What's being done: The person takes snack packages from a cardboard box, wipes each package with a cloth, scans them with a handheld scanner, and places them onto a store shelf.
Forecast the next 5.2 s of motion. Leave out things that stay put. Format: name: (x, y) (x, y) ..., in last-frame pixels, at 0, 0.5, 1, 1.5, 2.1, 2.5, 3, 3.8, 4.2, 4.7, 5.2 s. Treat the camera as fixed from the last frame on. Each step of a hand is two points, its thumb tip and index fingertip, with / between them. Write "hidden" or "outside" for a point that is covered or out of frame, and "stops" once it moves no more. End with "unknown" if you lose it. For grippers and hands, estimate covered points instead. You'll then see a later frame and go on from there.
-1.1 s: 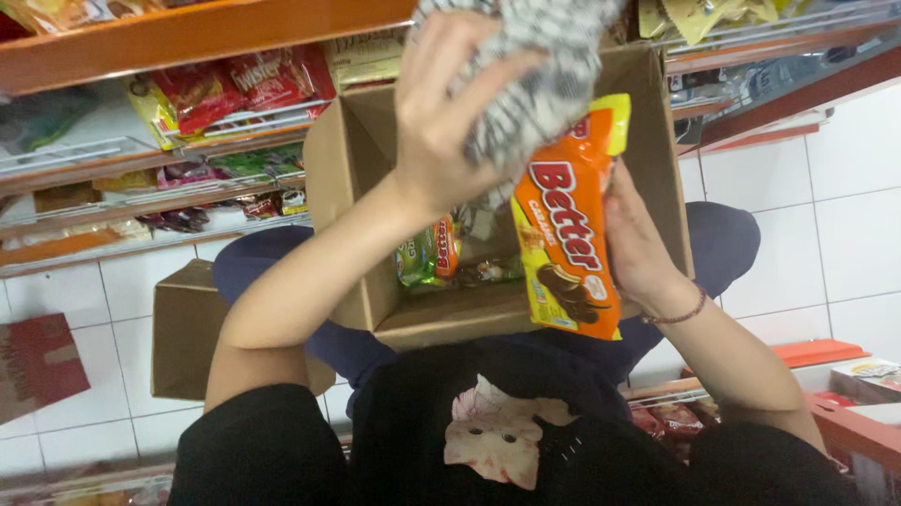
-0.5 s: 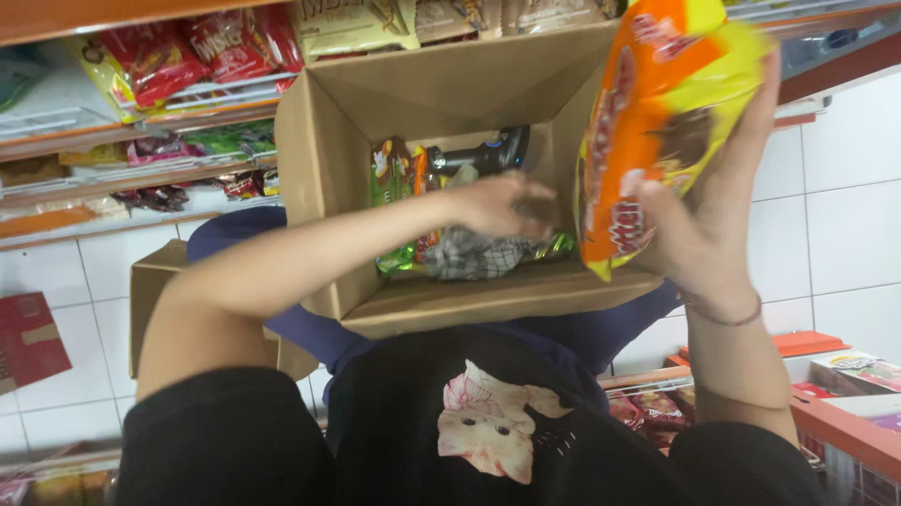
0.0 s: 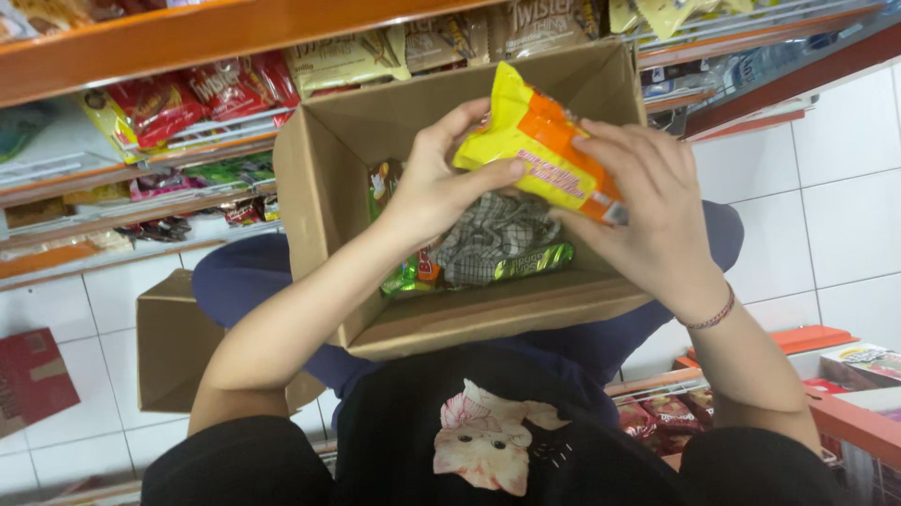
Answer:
orange and yellow Better biscuit package: (546, 150) (559, 145) (599, 135) (602, 133) (630, 114) (619, 116) (623, 115) (528, 159) (537, 149) outside outside
black handheld barcode scanner: (479, 176) (486, 171) (492, 168) (481, 172) (553, 235) (558, 247) (556, 242) (483, 265) stops
left hand: (517, 172)/(509, 110) (480, 149)/(487, 98) (464, 187)/(471, 164) (475, 200)/(479, 166) (535, 294)/(552, 232) (534, 303)/(559, 240) (531, 296)/(549, 229) (476, 191)/(493, 144) (527, 189)/(514, 126) (783, 133)/outside (794, 0)/outside
right hand: (567, 215)/(592, 142) (653, 207)/(629, 146) (628, 214)/(663, 156) (627, 214)/(668, 158) (703, 196)/(705, 123) (689, 195)/(686, 127) (684, 203)/(690, 134) (562, 249)/(589, 223) (573, 270)/(598, 244) (722, 156)/(857, 105) outside

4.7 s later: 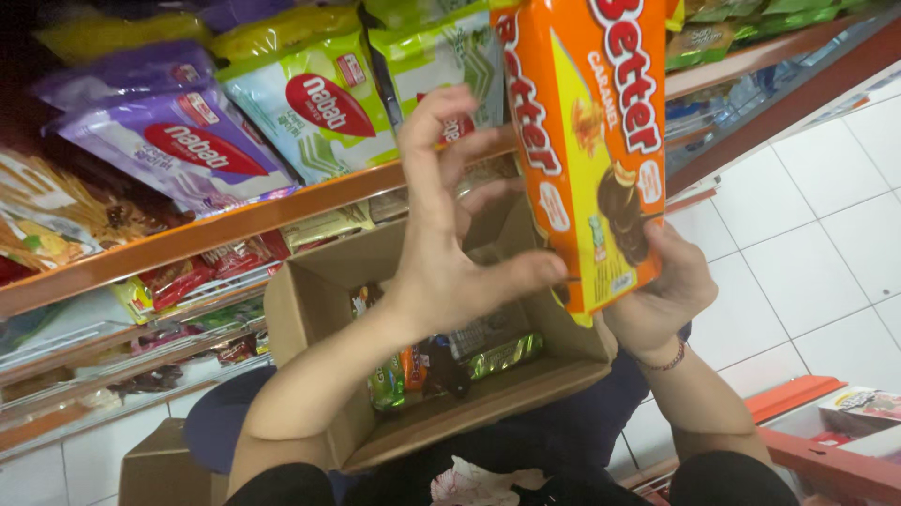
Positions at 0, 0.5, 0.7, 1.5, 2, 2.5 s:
orange and yellow Better biscuit package: (591, 141) (574, 8) outside outside outside outside
left hand: (560, 272)/(461, 111) (571, 175)/(553, 126) (557, 153)/(537, 127) (518, 155)/(531, 83) (530, 166)/(537, 74) (526, 166)/(520, 77)
right hand: (582, 259)/(645, 222) (595, 133)/(645, 72) (591, 102)/(655, 46) (584, 68)/(605, 57) (606, 57)/(605, 61) (592, 48)/(603, 45)

